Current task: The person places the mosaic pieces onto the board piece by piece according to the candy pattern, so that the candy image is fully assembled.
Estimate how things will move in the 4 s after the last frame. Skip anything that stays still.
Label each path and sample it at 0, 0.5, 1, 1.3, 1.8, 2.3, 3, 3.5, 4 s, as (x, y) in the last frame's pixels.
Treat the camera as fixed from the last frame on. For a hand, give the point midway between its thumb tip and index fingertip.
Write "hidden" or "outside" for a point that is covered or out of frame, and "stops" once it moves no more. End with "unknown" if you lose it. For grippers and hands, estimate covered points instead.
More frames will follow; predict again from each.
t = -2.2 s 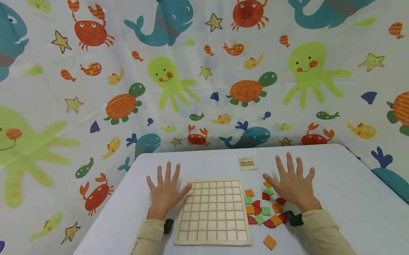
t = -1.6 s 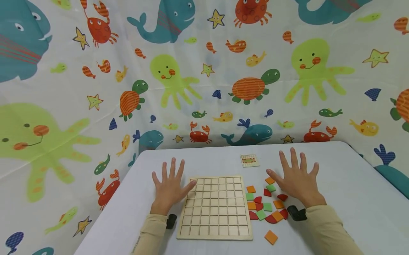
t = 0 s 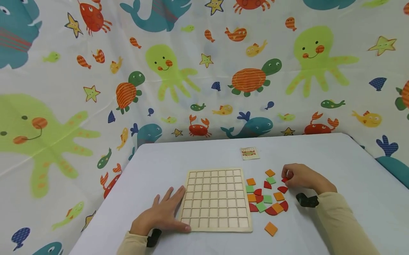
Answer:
red quarter-circle mosaic piece: (286, 178) (286, 172) (267, 163) (257, 161) (241, 159) (226, 159) (204, 168) (200, 170) (194, 177)
right hand: (281, 183) (284, 173) (265, 164) (256, 163) (240, 160) (225, 159) (203, 168) (196, 168) (191, 176)

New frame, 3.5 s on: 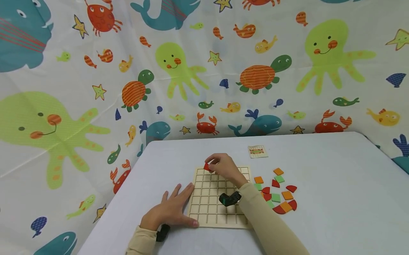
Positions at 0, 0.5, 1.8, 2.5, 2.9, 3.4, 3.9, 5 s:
red quarter-circle mosaic piece: (207, 167) (201, 174) (198, 185) stops
orange square mosaic piece: (278, 171) (278, 171) (278, 171) (278, 171) (278, 171) (278, 171) (278, 170) (272, 162)
right hand: (203, 165) (198, 173) (197, 184) (221, 155) (244, 151) (269, 161) (274, 170) (269, 162)

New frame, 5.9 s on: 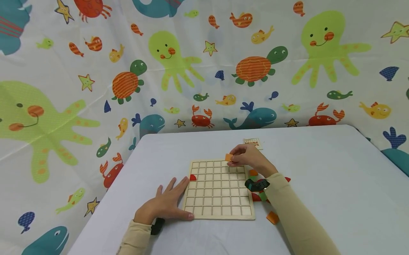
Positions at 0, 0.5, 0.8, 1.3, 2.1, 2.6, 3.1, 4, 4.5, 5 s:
orange square mosaic piece: (229, 157) (211, 164) (203, 170) (193, 178) (192, 184) stops
right hand: (227, 158) (210, 164) (201, 169) (192, 179) (190, 182) (191, 183) (192, 178) (231, 156) (260, 165) (265, 173)

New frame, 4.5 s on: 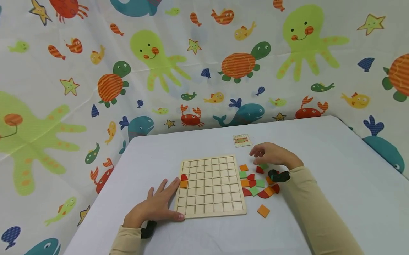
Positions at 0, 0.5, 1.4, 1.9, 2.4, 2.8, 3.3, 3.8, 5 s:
red quarter-circle mosaic piece: (259, 170) (256, 166) (240, 151) (229, 149) (217, 154) (207, 162) (196, 173) (186, 185) (180, 192)
right hand: (248, 161) (254, 168) (238, 152) (227, 147) (216, 153) (207, 160) (194, 171) (183, 183) (179, 191)

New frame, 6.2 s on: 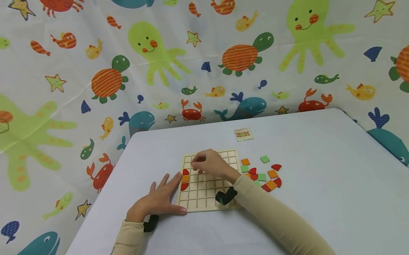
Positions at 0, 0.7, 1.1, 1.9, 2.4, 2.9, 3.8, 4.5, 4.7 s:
red quarter-circle mosaic piece: (276, 167) (276, 167) (276, 167) (276, 167) (272, 161) (272, 148) (248, 143) (222, 153) (218, 154)
right hand: (188, 166) (213, 151) (235, 154) (272, 166) (272, 163) (269, 148) (246, 140) (221, 151) (216, 152)

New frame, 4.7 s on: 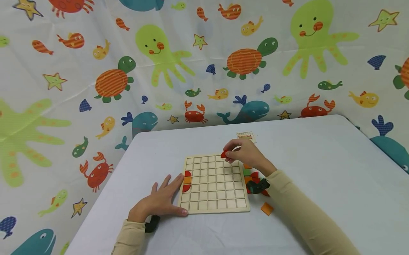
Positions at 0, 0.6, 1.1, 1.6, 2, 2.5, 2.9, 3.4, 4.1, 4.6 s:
red quarter-circle mosaic piece: (224, 154) (206, 151) (198, 159) (196, 164) (196, 170) stops
right hand: (221, 153) (203, 150) (194, 156) (193, 162) (192, 169) (192, 171) (192, 172) (193, 172) (206, 157) (225, 149)

